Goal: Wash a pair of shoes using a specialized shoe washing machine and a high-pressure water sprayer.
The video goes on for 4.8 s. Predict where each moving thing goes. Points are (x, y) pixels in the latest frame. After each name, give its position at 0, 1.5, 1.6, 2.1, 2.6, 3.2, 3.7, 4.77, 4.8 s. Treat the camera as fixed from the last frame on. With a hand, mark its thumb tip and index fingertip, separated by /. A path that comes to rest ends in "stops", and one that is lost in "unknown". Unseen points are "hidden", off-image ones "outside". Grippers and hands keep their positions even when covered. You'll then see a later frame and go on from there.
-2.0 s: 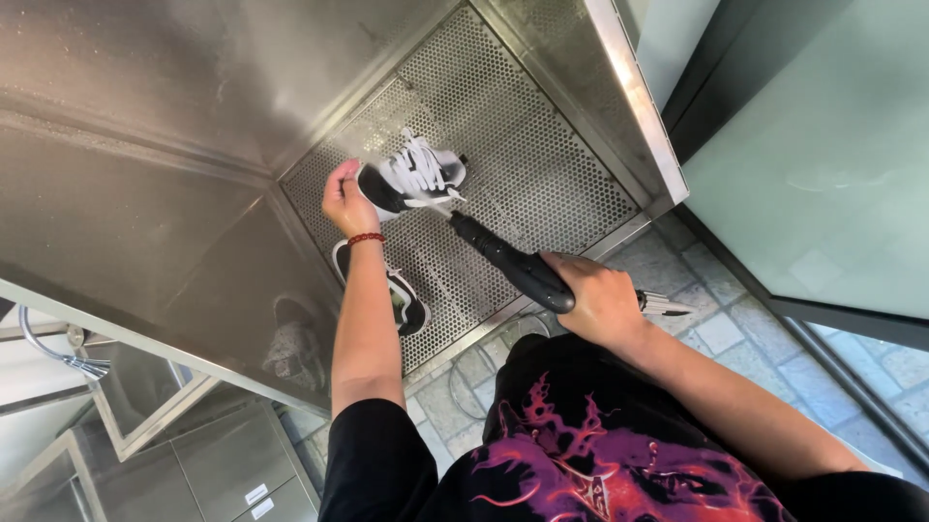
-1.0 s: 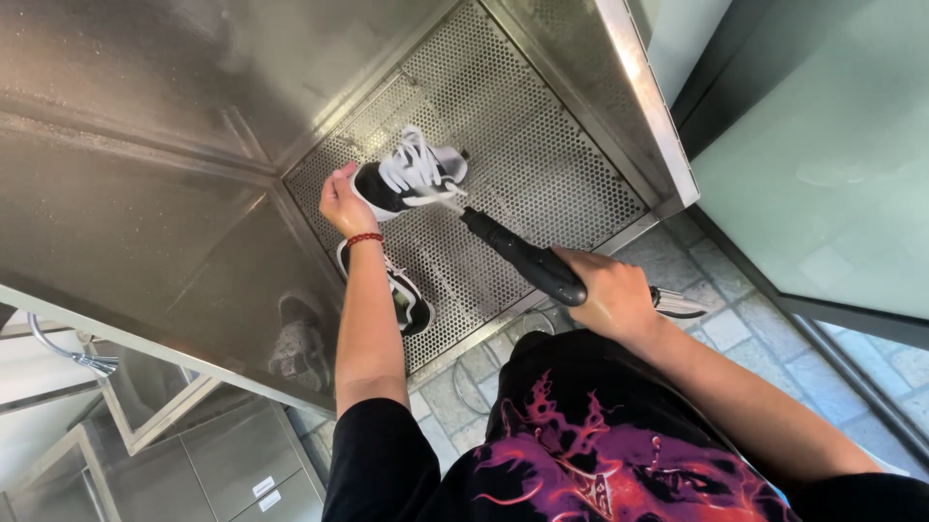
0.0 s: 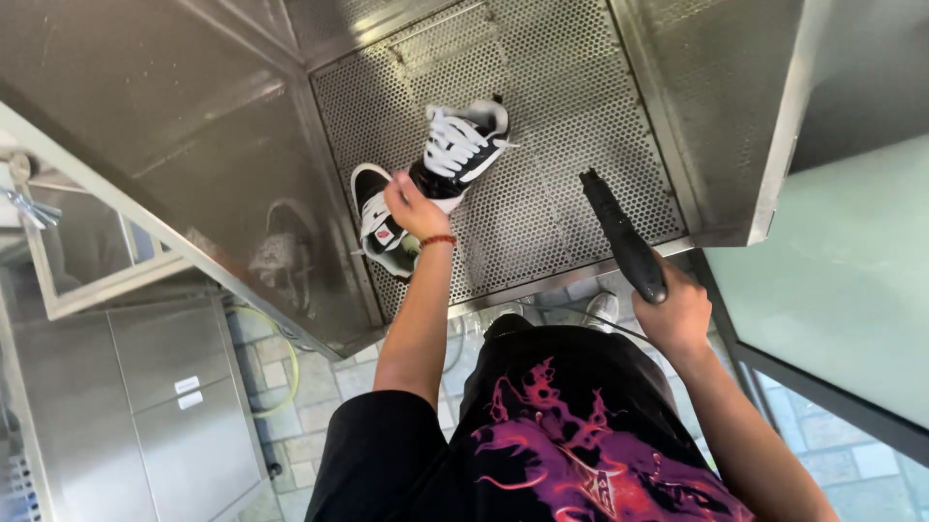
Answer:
black and white sneaker: (459, 151) (463, 178) (463, 178) (463, 178) (463, 178) (463, 178) (463, 178) (474, 171) (472, 172)
black high-pressure spray gun: (627, 242) (632, 245) (632, 247) (643, 241) (615, 254) (654, 238) (643, 249) (607, 238) (609, 238)
left hand: (405, 176)/(406, 175) (534, 247)/(495, 268) (535, 246)/(502, 271) (543, 113)/(538, 102) (518, 46)/(537, 37) (443, 31)/(449, 48) (435, 132)/(421, 118) (501, 226)/(448, 200) (501, 226)/(448, 199)
right hand: (642, 287)/(648, 244) (646, 293)/(650, 262) (648, 293)/(653, 260) (653, 294)/(667, 265) (634, 308)/(646, 256) (661, 292)/(680, 247) (658, 300)/(666, 256) (637, 281)/(636, 237) (638, 281)/(637, 237)

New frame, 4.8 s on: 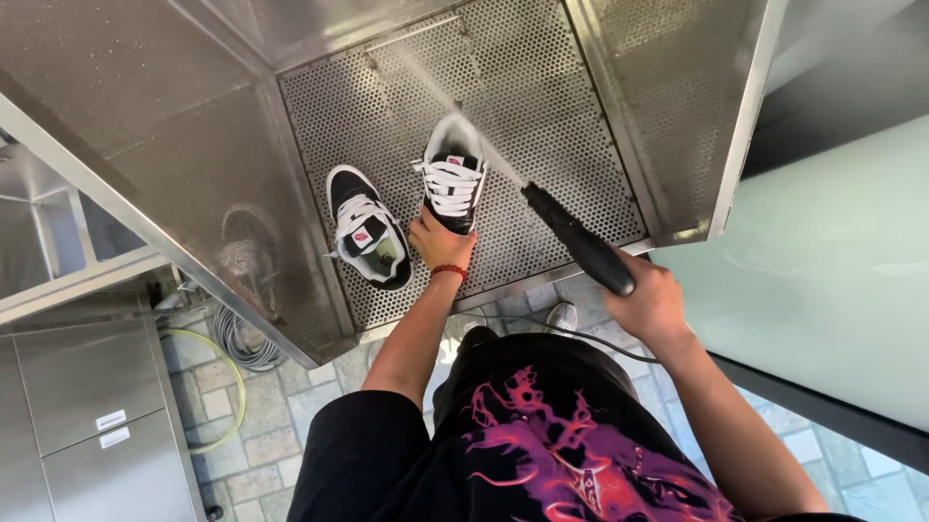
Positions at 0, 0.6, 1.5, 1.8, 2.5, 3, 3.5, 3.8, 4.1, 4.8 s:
black and white sneaker: (453, 177) (479, 150) (498, 127) (497, 128) (500, 133) (495, 108) (483, 110) (482, 111) (479, 112) (468, 107)
black high-pressure spray gun: (582, 244) (565, 165) (566, 155) (565, 161) (573, 166) (547, 187) (539, 193) (548, 195) (561, 193) (575, 219)
left hand: (475, 233)/(422, 206) (448, 202)/(422, 148) (432, 181)/(414, 123) (429, 183)/(411, 119) (424, 178)/(412, 115) (419, 130)/(417, 89) (408, 130)/(410, 84) (405, 139)/(407, 86) (405, 141)/(398, 88) (414, 142)/(382, 86)
right hand: (610, 285)/(608, 243) (598, 204)/(592, 178) (601, 191)/(587, 169) (604, 198)/(588, 177) (606, 207)/(591, 175) (580, 233)/(565, 191) (578, 236)/(557, 193) (584, 242)/(565, 198) (595, 239)/(580, 200) (609, 262)/(594, 219)

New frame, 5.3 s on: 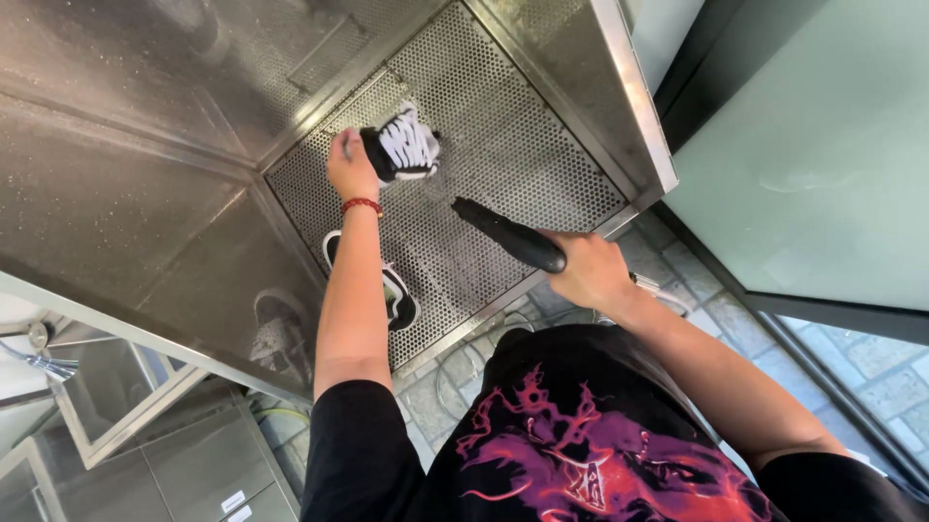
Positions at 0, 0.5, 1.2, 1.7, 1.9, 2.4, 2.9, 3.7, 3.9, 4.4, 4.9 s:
black and white sneaker: (401, 149) (373, 158) (370, 157) (361, 160) (365, 161) (371, 162) (371, 165) (371, 152) (364, 154) (373, 165) (391, 172)
black high-pressure spray gun: (515, 239) (498, 244) (515, 238) (516, 247) (512, 251) (488, 280) (490, 281) (536, 273) (532, 282) (560, 256) (551, 224)
left hand: (357, 136)/(352, 129) (322, 165)/(316, 161) (316, 163)/(318, 163) (308, 181)/(322, 181) (311, 180)/(320, 173) (313, 183)/(323, 177) (319, 186)/(328, 182) (342, 147)/(327, 133) (334, 147)/(322, 131) (349, 174)/(334, 154) (386, 210)/(356, 184)
right hand: (554, 269)/(533, 231) (537, 273)/(516, 236) (552, 271)/(536, 232) (555, 279)/(539, 239) (554, 284)/(537, 243) (532, 304)/(513, 264) (533, 305)/(512, 266) (578, 300)/(559, 261) (576, 312)/(557, 268) (594, 293)/(580, 250) (582, 257)/(571, 223)

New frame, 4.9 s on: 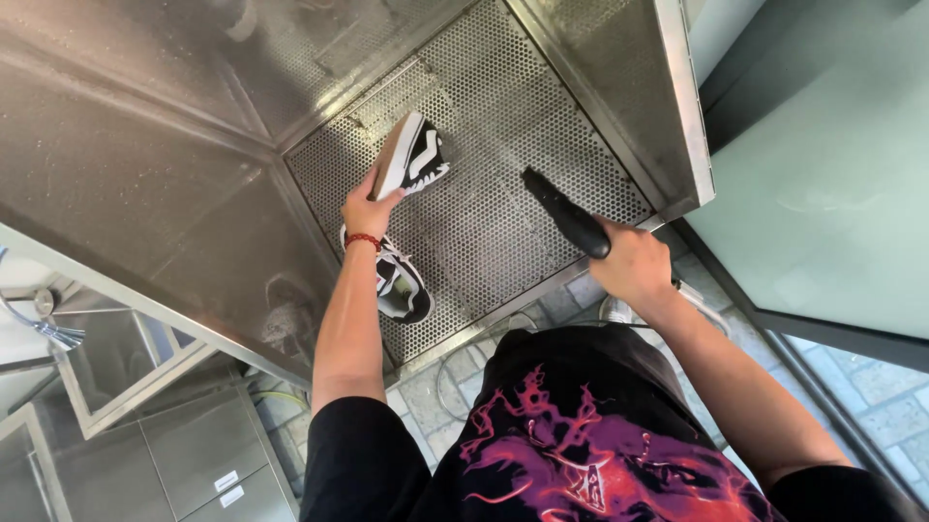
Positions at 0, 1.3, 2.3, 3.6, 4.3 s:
black and white sneaker: (409, 157) (406, 164) (385, 163) (373, 171) (397, 151)
black high-pressure spray gun: (569, 216) (524, 247) (514, 257) (542, 259) (580, 250)
left hand: (402, 194)/(374, 167) (362, 181)/(373, 186) (360, 177)/(381, 177) (343, 197)/(370, 190) (373, 168)/(355, 161)
right hand: (599, 251)/(589, 216) (561, 270)/(545, 232) (557, 280)/(538, 242) (583, 289)/(568, 250) (615, 291)/(600, 248)

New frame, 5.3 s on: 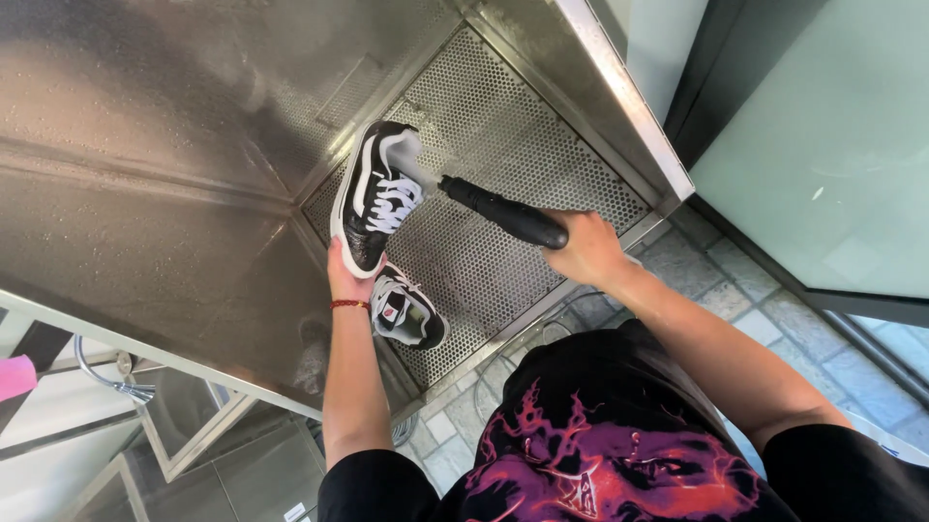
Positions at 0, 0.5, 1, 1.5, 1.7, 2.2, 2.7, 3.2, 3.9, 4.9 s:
black and white sneaker: (377, 196) (355, 209) (350, 208) (382, 183) (371, 168) (436, 224) (466, 243) (487, 252) (423, 184) (389, 150)
black high-pressure spray gun: (509, 215) (515, 220) (524, 226) (536, 191) (543, 178) (527, 133) (497, 156) stops
left hand: (332, 237)/(352, 225) (328, 251)/(345, 237) (328, 252)/(345, 239) (358, 215)/(334, 196) (357, 209)/(328, 190) (396, 275)/(416, 260) (429, 288)/(454, 275) (445, 291)/(474, 277) (447, 226)/(375, 180) (390, 158)/(335, 112)
right hand: (553, 250)/(532, 212) (555, 251)/(534, 214) (566, 253)/(545, 218) (560, 231)/(557, 188) (557, 218)/(562, 181) (544, 189)/(537, 134) (520, 189)/(514, 162) (471, 275)/(470, 258) (437, 136)/(405, 167) (406, 101)/(380, 119)

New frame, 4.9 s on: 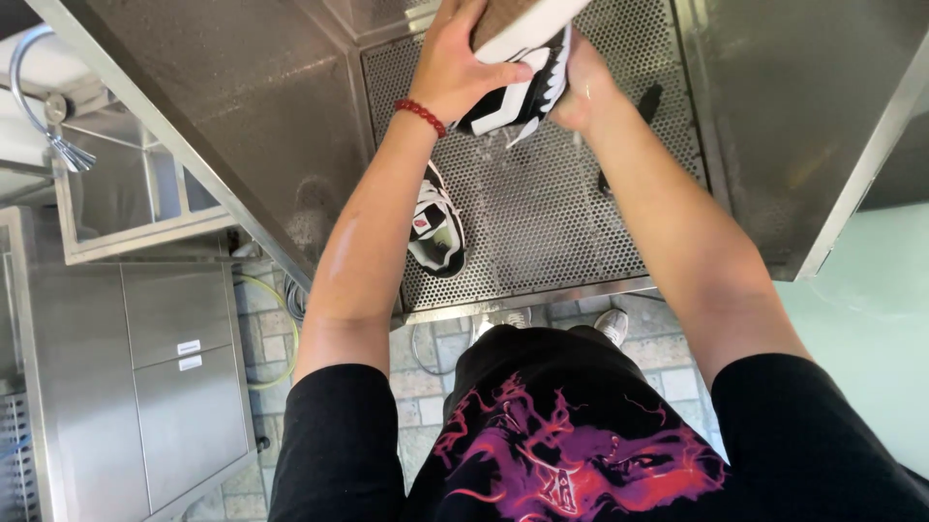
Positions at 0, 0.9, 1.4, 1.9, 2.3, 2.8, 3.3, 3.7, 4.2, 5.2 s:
black and white sneaker: (518, 61) (531, 72) (473, 72) (480, 100) (490, 108) (506, 139) (495, 140) (498, 138) (458, 114) (461, 91)
black high-pressure spray gun: (643, 116) (643, 116) (643, 116) (643, 116) (643, 116) (643, 116) (643, 116) (643, 116) (632, 148) (536, 163)
left hand: (526, 74)/outside (536, 103)/outside (454, 66)/(457, 51) (464, 79)/(469, 61) (465, 94)/(493, 88) (477, 111)/(502, 108) (473, 111)/(504, 105) (456, 112)/(484, 104) (423, 104)/(454, 95) (422, 71)/(456, 59)
right hand: (561, 15)/(520, 18) (545, 30)/(509, 38) (554, 74)/(532, 75) (514, 132)/(513, 138) (506, 143)/(498, 138) (543, 121)/(507, 95) (518, 130)/(488, 108) (525, 144)/(508, 125) (626, 205)/(647, 156) (551, 197)/(544, 149)

